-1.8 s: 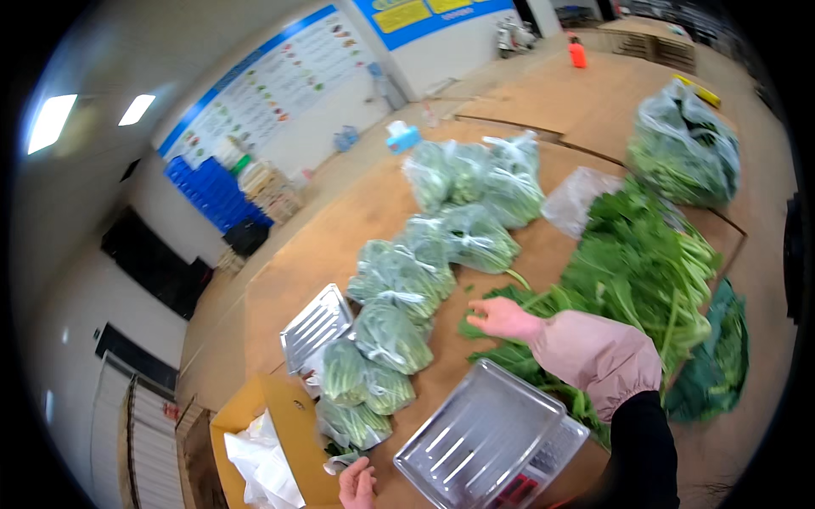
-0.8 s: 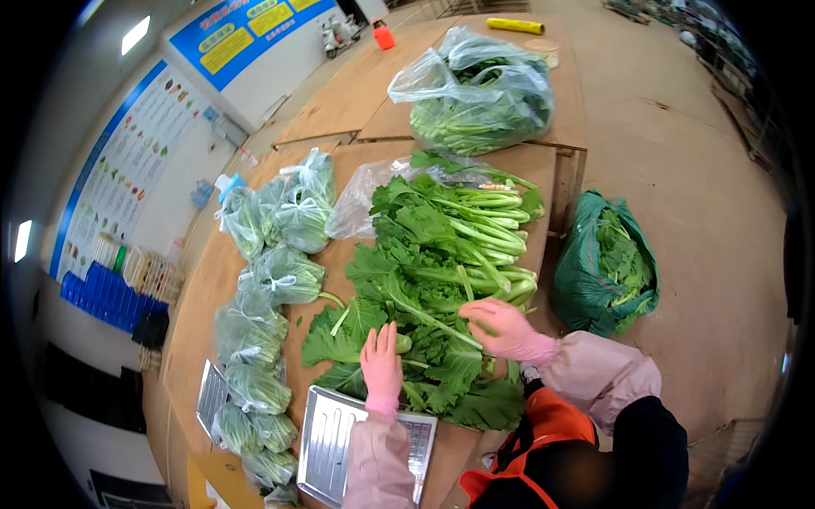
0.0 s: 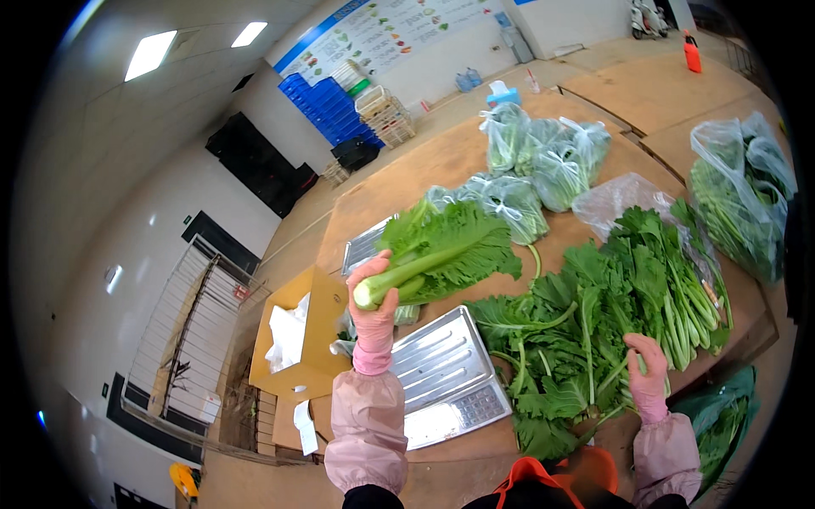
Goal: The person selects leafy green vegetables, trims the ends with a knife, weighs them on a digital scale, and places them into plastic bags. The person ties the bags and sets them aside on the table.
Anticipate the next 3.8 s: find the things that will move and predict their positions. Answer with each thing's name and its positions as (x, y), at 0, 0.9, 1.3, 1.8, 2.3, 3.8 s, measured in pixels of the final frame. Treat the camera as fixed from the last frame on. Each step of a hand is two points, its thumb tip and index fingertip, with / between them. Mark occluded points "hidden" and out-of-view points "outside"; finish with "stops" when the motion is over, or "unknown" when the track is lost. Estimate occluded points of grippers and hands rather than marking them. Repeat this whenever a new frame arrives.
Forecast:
light green mustard green head: (439, 255) (370, 317) (424, 351) (355, 360) (412, 369) (422, 370)
left hand: (400, 290)/(378, 266) (416, 377)/(424, 370) (455, 413)/(472, 398) (422, 374)/(424, 354) (503, 367)/(503, 330) (545, 340)/(546, 308)
right hand: (631, 355)/(630, 340) (483, 361)/(482, 359) (537, 339)/(537, 331) (578, 362)/(581, 350) (647, 388)/(668, 373) (597, 319)/(572, 313)

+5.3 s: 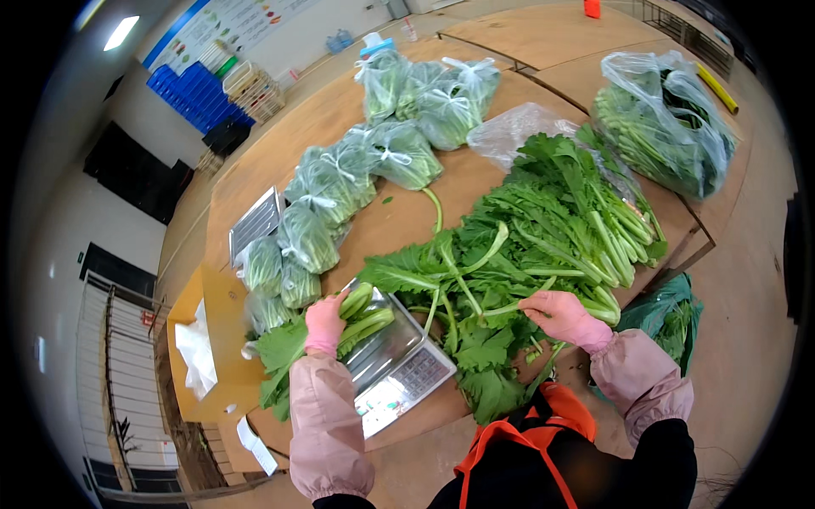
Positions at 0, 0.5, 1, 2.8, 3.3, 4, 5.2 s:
light green mustard green head: (341, 341) (341, 341) (341, 341) (341, 341) (341, 341) (341, 341) (355, 357)
thick-stemmed mustard green head: (306, 333) (320, 331) (320, 325) (338, 350) stops
large broad-leafed mustard green head: hidden (556, 249) (566, 241) (362, 266) (352, 308) (295, 352) (324, 329)
single green leaf with stalk: hidden hidden hidden (379, 212) (405, 207) (430, 201) (430, 201)
left hand: (340, 319)/(349, 290) (356, 341)/(346, 294) (365, 334)/(350, 284) (481, 276)/(426, 248) (394, 326)/(364, 282) (371, 324)/(348, 303) (367, 371)/(350, 319)
right hand: (529, 313)/(523, 306) (572, 295)/(569, 285) (614, 272)/(622, 262) (510, 282)/(459, 237) (426, 303)/(411, 272) (468, 322)/(460, 309) (427, 338)/(430, 327)

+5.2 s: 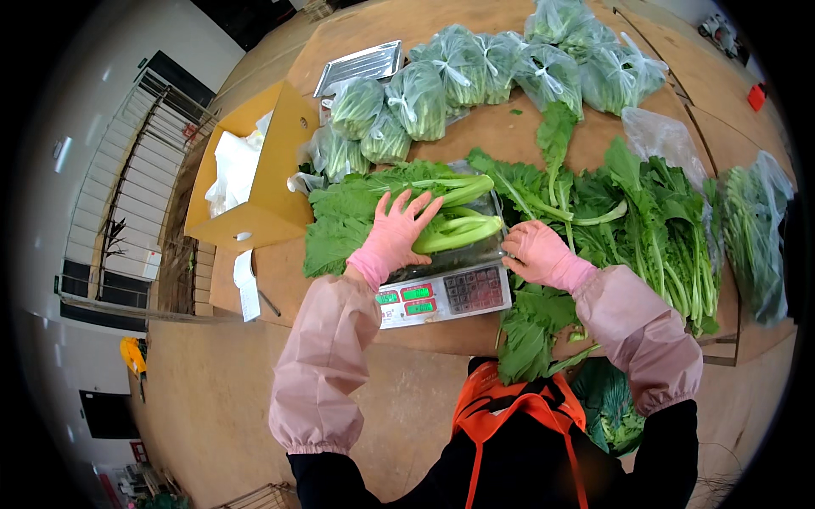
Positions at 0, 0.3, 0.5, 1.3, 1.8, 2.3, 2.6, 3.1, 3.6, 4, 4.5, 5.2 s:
light green mustard green head: (414, 242) (412, 252) (403, 247) (395, 259) (402, 251) (410, 258) (380, 256) (619, 212) hidden hidden hidden hidden
long slender mustard green head: hidden hidden hidden (646, 242) (646, 242) (640, 242) (657, 246) (776, 193) (557, 90) (400, 218) (409, 253) (390, 232)
left hand: (423, 262)/(440, 200) (423, 259)/(441, 227) (424, 247)/(442, 219) (387, 294)/(363, 238) (453, 267)/(460, 225) (434, 269)/(437, 233) (381, 251)/(371, 201) (668, 262)/(680, 252) (592, 315)/(613, 287) (474, 336)/(475, 311) (455, 342)/(457, 320) (448, 351)/(449, 330)
right hand: (507, 262)/(513, 252) (497, 284)/(508, 280) (491, 280)/(500, 275) (488, 264)/(490, 222) (595, 290)/(610, 261) (637, 317)/(656, 304) (661, 308)/(673, 299) (753, 330)/(760, 312) (659, 238)/(662, 201) (479, 210)/(471, 182) (494, 222)/(479, 193) (477, 217)/(478, 175)

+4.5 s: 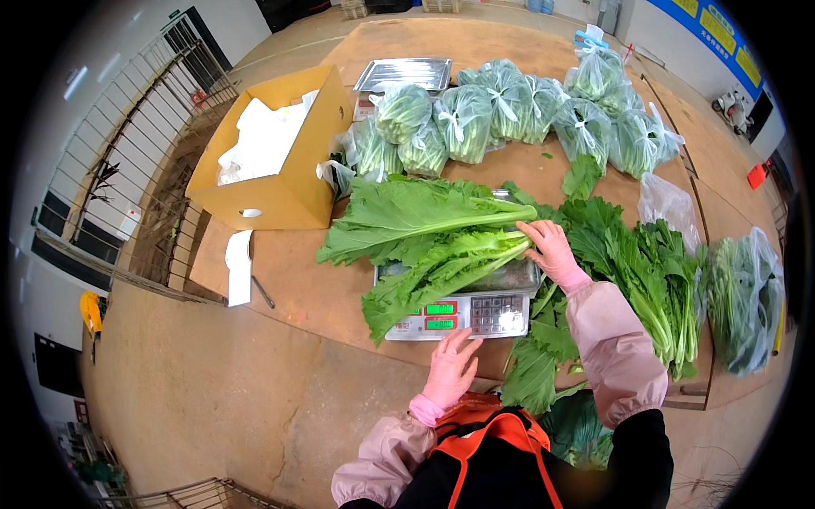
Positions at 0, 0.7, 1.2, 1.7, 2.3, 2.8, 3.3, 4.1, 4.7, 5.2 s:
long slender mustard green head: (446, 267) (433, 242) (416, 242) stops
translucent plastic bag: hidden hidden hidden hidden hidden (264, 139) (238, 71) (189, 213) (263, 373) (273, 410)
left hand: (475, 361)/(481, 340) (463, 370)/(467, 349) (453, 367)/(456, 346) (399, 370)/(400, 352) (278, 281)/(270, 255) (247, 228)/(243, 209) (227, 214)/(223, 196) (184, 268)/(187, 229) (223, 397)/(219, 373) (280, 435)/(292, 436)
right hand: (526, 253)/(520, 223) (512, 245)/(522, 206) (498, 251)/(519, 205) (506, 320)/(516, 292) (430, 207)/(420, 177) (270, 129)/(279, 121) (245, 43)/(250, 43) (200, 174)/(209, 170) (255, 303)/(259, 293) (250, 362)/(252, 356)

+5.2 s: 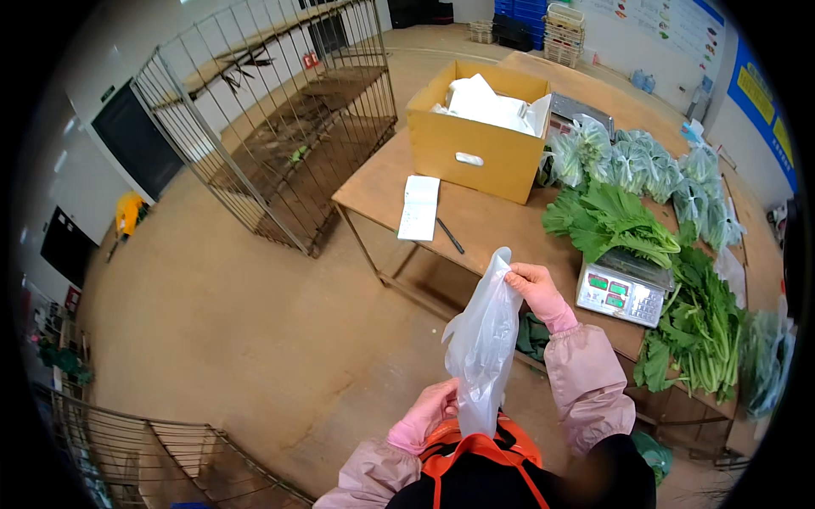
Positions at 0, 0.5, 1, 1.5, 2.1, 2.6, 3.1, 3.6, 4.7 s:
large broad-leafed mustard green head: (614, 213) (614, 213) (614, 213) (614, 213) (614, 213) (614, 213) (614, 213) hidden (627, 228)
long slender mustard green head: (611, 234) (611, 234) (611, 234) (611, 234) (611, 234) (611, 234) (611, 234) hidden (629, 242)
translucent plastic bag: (484, 344) (435, 376) (465, 347) (478, 363) (554, 309) (510, 287) (513, 302) (650, 230) (633, 234)
left hand: (458, 381)/(470, 385) (446, 374)/(442, 368) (423, 352)/(431, 347) (462, 294)/(460, 299) (486, 308)/(488, 293) (423, 234)/(446, 214) (472, 264)/(472, 254) (616, 227)/(614, 200) (610, 246)/(623, 214)
right hand: (504, 278)/(497, 276) (491, 340)/(498, 335) (527, 359)/(518, 361) (520, 381)/(559, 345) (593, 318)/(600, 296) (550, 312)/(555, 299) (578, 321)/(584, 325) (696, 288)/(706, 266) (660, 266)/(650, 233)

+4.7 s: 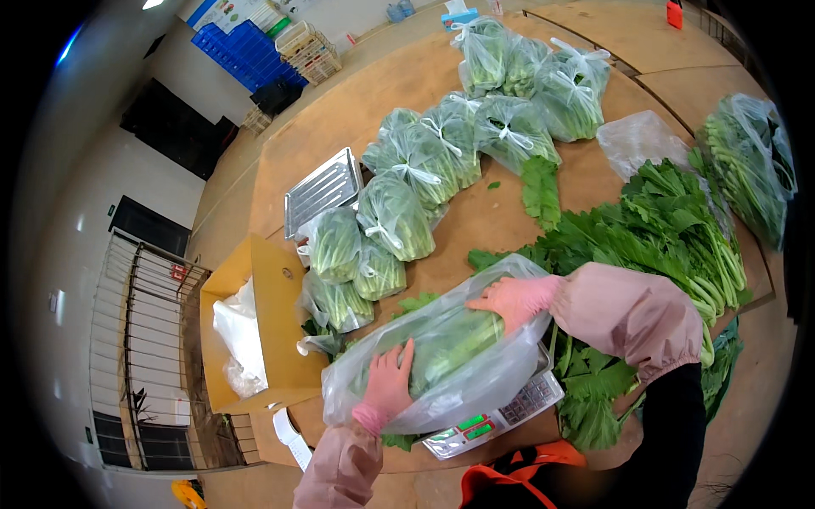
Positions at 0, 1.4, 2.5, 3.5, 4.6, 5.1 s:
large broad-leafed mustard green head: (433, 337) (389, 388) (371, 404) (391, 417) (369, 357) (356, 347)
long slender mustard green head: (446, 356) (404, 415) (450, 372) (450, 409) (443, 353) (418, 334)
translucent plastic bag: (439, 350) (388, 382) (380, 304) (413, 362) (431, 299) (392, 319)
left hand: (424, 391)/(408, 341) (391, 404)/(368, 376) (348, 413)/(337, 391) (344, 405)/(357, 391) (333, 340)/(331, 327) (289, 341)/(294, 339)
right hand: (508, 345)/(469, 303) (460, 442)/(364, 329) (466, 345)/(468, 289) (469, 405)/(462, 392) (492, 198)/(482, 217) (434, 229)/(429, 244)

